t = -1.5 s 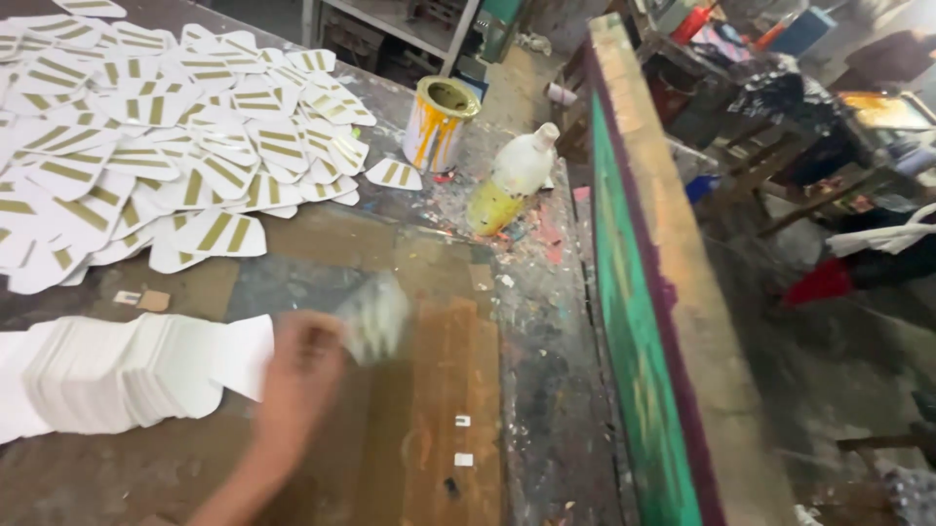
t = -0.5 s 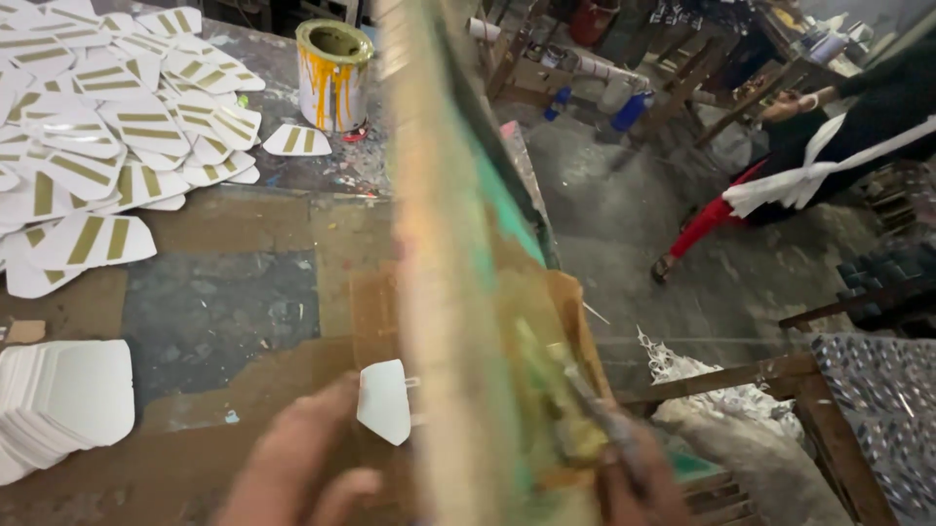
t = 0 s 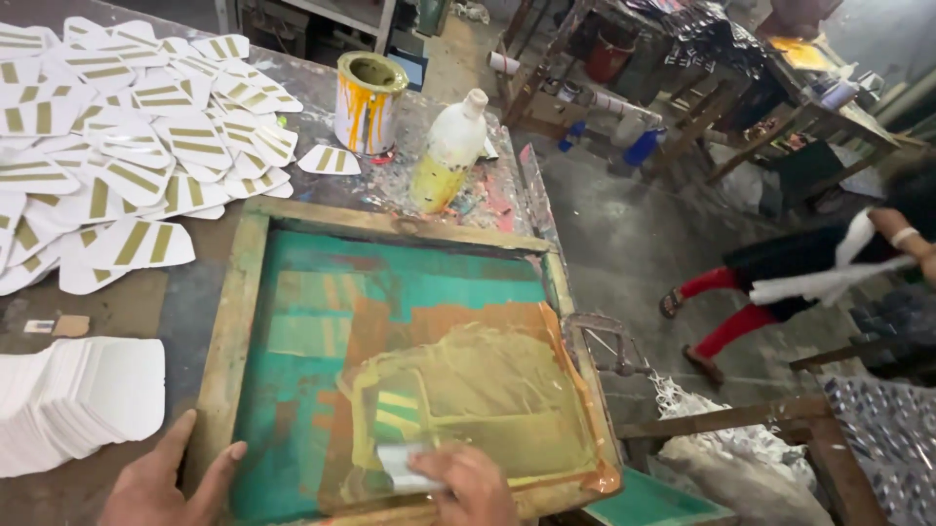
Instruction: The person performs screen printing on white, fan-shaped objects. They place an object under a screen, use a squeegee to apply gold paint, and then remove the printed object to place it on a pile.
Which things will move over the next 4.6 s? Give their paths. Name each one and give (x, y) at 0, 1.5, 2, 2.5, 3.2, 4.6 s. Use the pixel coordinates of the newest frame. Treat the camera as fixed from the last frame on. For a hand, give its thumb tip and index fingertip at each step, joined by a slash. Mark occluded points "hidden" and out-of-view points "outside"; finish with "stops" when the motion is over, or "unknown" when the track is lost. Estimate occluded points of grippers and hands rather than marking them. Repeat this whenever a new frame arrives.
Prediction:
wooden screen printing frame with green mesh: (402, 365) hidden hidden hidden (574, 312) (394, 357)
small squeegee: (409, 466) hidden hidden hidden (675, 446) (393, 441)
white fan-shaped piece: hidden hidden (366, 400) (403, 414) (404, 410) hidden
left hand: (235, 460)/(187, 417) (215, 332)/(180, 315) (425, 490)/(389, 430) outside/(428, 443) (443, 524)/(429, 434) (226, 457)/(178, 415)

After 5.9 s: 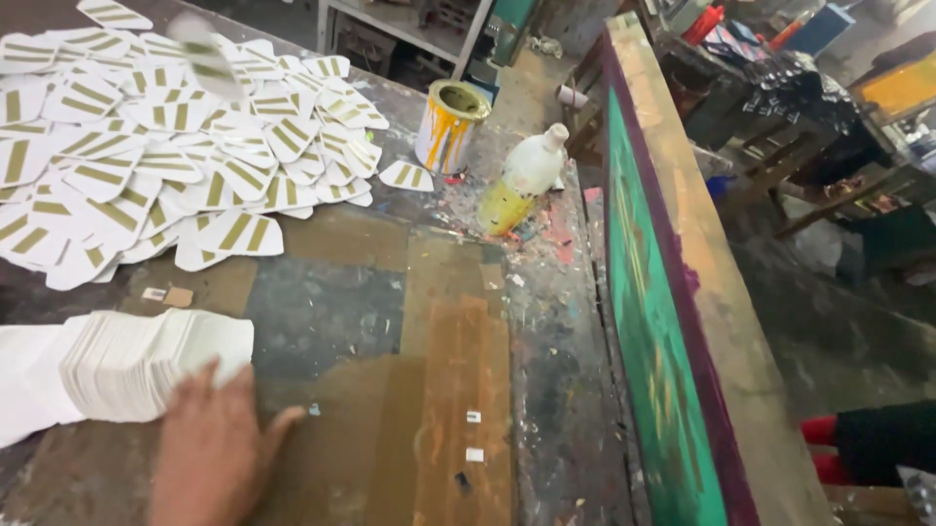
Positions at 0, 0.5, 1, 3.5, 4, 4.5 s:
white fan-shaped piece: (219, 351) (432, 418) (468, 430) hidden hidden hidden
white fan-shaped piece: hidden hidden hidden (249, 354) (441, 417) (472, 435)
left hand: (294, 405)/(250, 363) (474, 503)/(455, 424) outside/(453, 436) (328, 437)/(283, 377) (468, 507)/(457, 429) (458, 517)/(441, 421)

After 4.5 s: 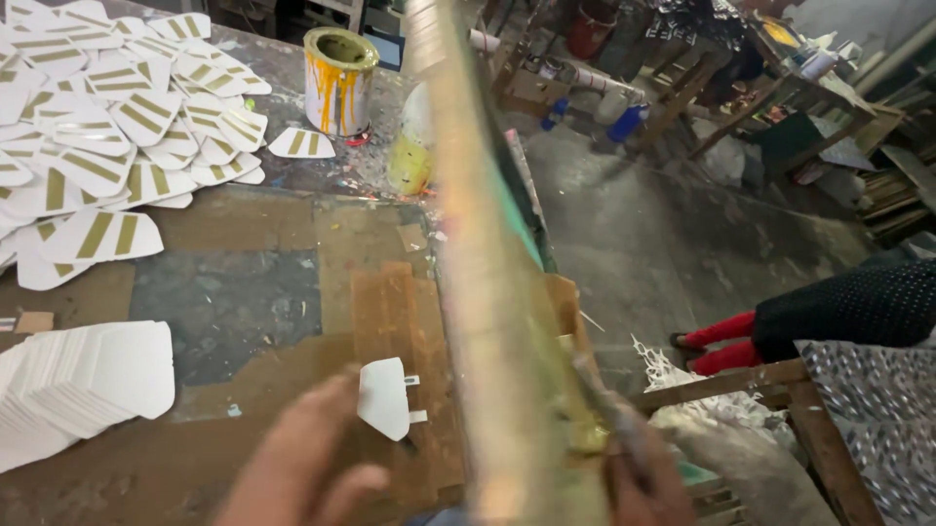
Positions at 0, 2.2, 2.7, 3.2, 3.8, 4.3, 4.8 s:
wooden screen printing frame with green mesh: (505, 292) hidden hidden (527, 286) (381, 353) (379, 348) (494, 283)
small squeegee: (607, 416) hidden hidden (635, 413) (375, 417) (389, 468) hidden
white fan-shaped piece: (383, 397) outside hidden hidden hidden hidden hidden
white fan-shaped piece: hidden (116, 365) (347, 384) (395, 392) hidden hidden (387, 396)
left hand: (378, 482)/(349, 391) (211, 406)/(145, 370) (408, 449)/(375, 380) (404, 479)/(387, 407) (216, 461)/(159, 419) (205, 451)/(156, 411) (395, 353)/(392, 331)

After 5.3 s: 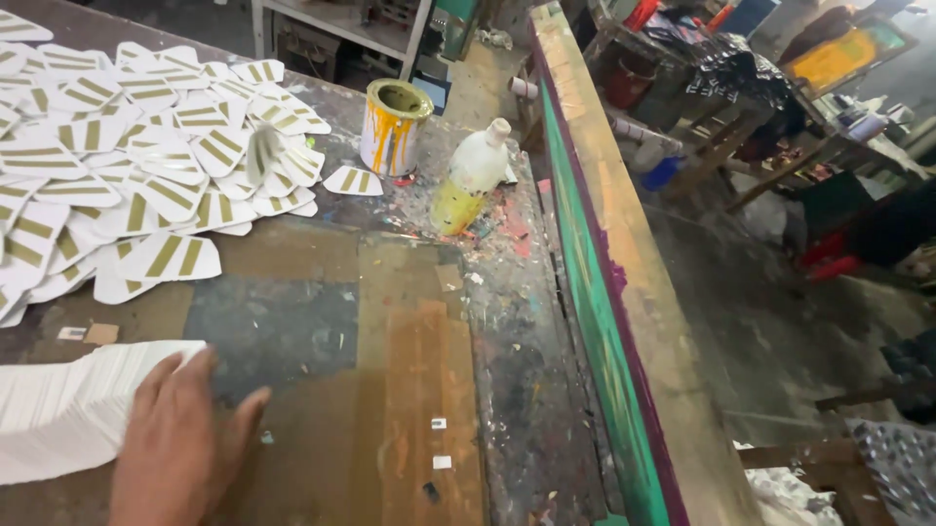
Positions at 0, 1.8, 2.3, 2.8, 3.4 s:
wooden screen printing frame with green mesh: (626, 300) (590, 347) (425, 361) (411, 391) (409, 396)
small squeegee: hidden (690, 512) (577, 475) (431, 460) (405, 449)
left hand: (254, 394)/(210, 361) outside/(441, 467) (182, 446)/(222, 393) (214, 463)/(200, 436) (244, 494)/(195, 446)
right hand: (670, 510)/(663, 479) outside (579, 499)/(591, 469) (433, 482)/(448, 453) (435, 479)/(412, 446)

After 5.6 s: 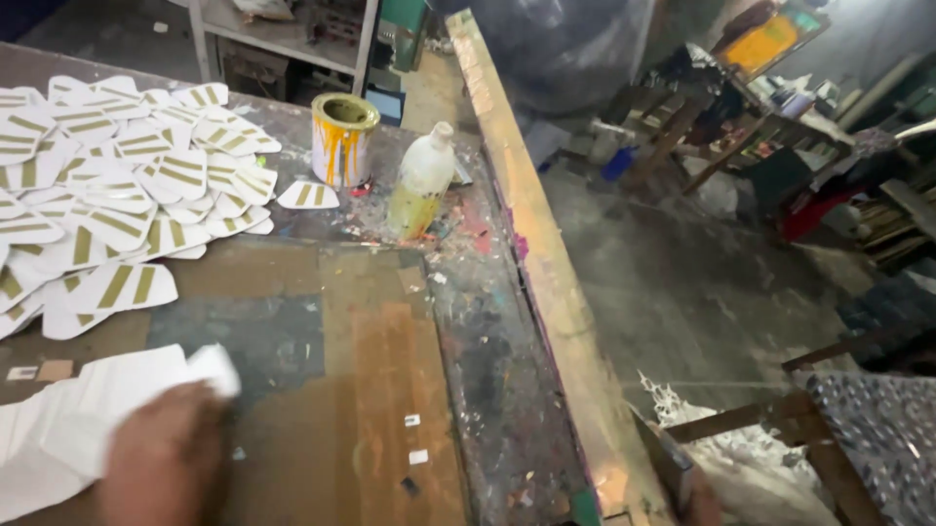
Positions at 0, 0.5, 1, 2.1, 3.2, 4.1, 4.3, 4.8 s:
wooden screen printing frame with green mesh: hidden hidden (477, 317) (365, 392) (520, 309) (552, 325) (548, 328) (535, 332)
small squeegee: hidden hidden (588, 449) (371, 501) (640, 454) (662, 460) (655, 448) (645, 453)
white fan-shaped piece: (208, 377) (363, 406) (382, 426) hidden hidden hidden hidden hidden
white fan-shaped piece: hidden (147, 384) (147, 384) (147, 384) hidden (383, 435) stops
left hand: (222, 416)/(219, 399) (419, 488)/(395, 414) (354, 503)/(341, 421) (191, 495)/(154, 472) unknown

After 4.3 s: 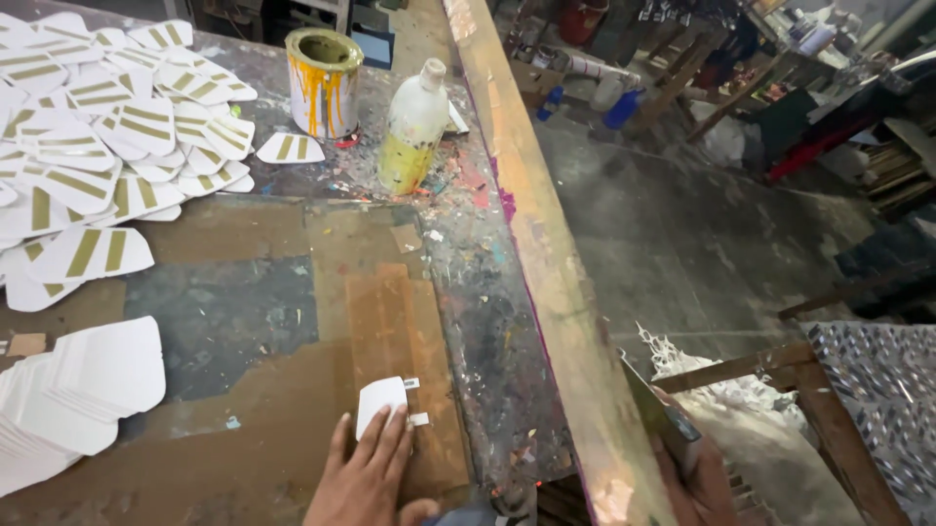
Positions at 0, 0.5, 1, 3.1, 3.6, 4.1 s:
wooden screen printing frame with green mesh: (548, 292) (535, 297) (370, 343) hidden hidden (495, 286)
small squeegee: (661, 416) (650, 421) (449, 447) hidden hidden (613, 413)
white fan-shaped piece: (126, 364) (126, 364) (126, 364) (97, 365) (352, 380) (387, 393)
left hand: (426, 493)/(407, 420) (413, 506)/(412, 442) (156, 447)/(157, 414) (142, 404)/(133, 391) (412, 454)/(382, 381) (383, 469)/(363, 388)
right hand: (652, 441)/(665, 401) (645, 446)/(661, 408) (480, 478)/(461, 446) unknown

